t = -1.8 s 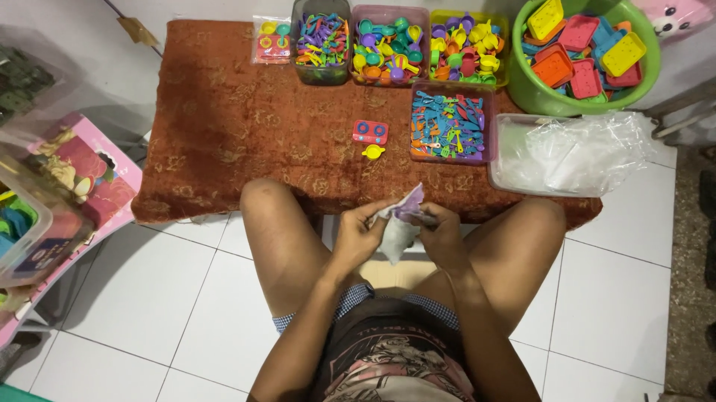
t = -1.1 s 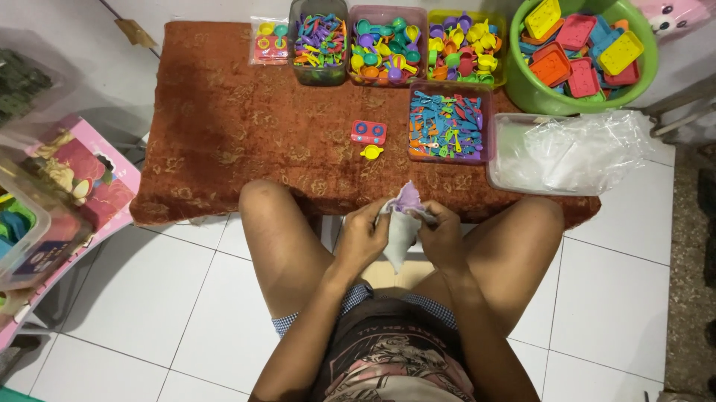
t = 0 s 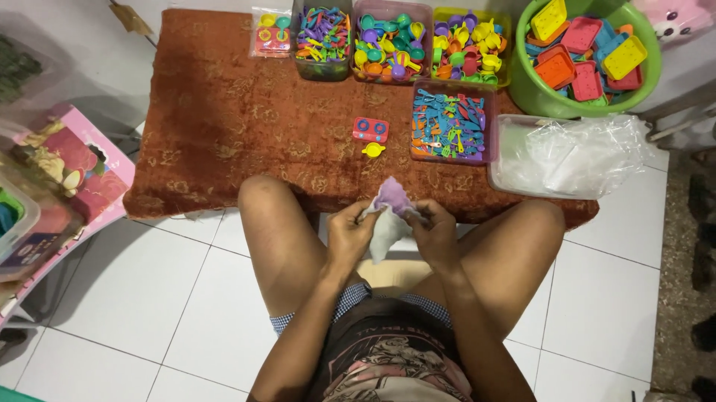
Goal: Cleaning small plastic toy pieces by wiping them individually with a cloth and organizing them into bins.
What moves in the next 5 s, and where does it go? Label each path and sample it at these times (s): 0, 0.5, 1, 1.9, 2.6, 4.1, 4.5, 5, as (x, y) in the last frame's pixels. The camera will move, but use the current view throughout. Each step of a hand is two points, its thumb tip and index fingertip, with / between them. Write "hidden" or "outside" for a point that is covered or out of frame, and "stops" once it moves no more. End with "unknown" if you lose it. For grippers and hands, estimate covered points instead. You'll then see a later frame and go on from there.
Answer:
purple and white cloth: (388, 219) (371, 201) (357, 174) (332, 186) (331, 187) (380, 235) (379, 239) (377, 240)
purple toy pan: hidden (376, 200) (361, 187) (366, 136) stops
left hand: (377, 215)/(378, 205) (352, 206)/(360, 180) (336, 188)/(343, 166) (318, 188)/(321, 175) (317, 202)/(327, 191) (362, 218)/(383, 214) (362, 219)/(383, 218) (361, 220)/(382, 221)
right hand: (405, 211)/(407, 213) (380, 208)/(378, 201) (363, 194)/(360, 187) (329, 44)/(329, 40) (305, 27)/(302, 25) (390, 227)/(377, 225) stops

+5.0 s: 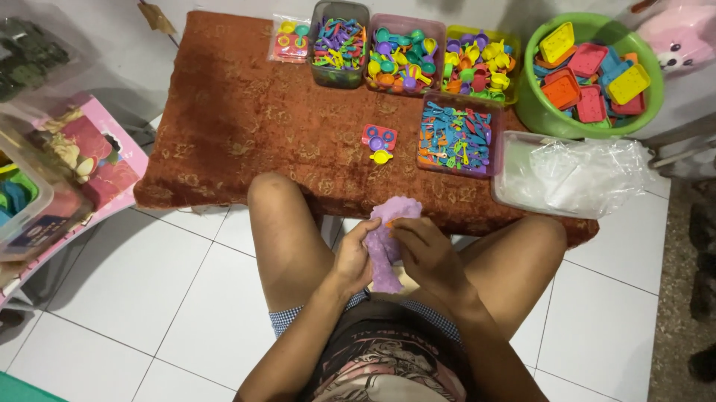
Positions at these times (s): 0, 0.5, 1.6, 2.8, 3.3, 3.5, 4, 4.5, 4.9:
small orange toy utensil: (390, 224) (391, 229) (401, 220) (397, 223) (396, 229) (401, 223) (400, 218) (404, 216) (397, 219)

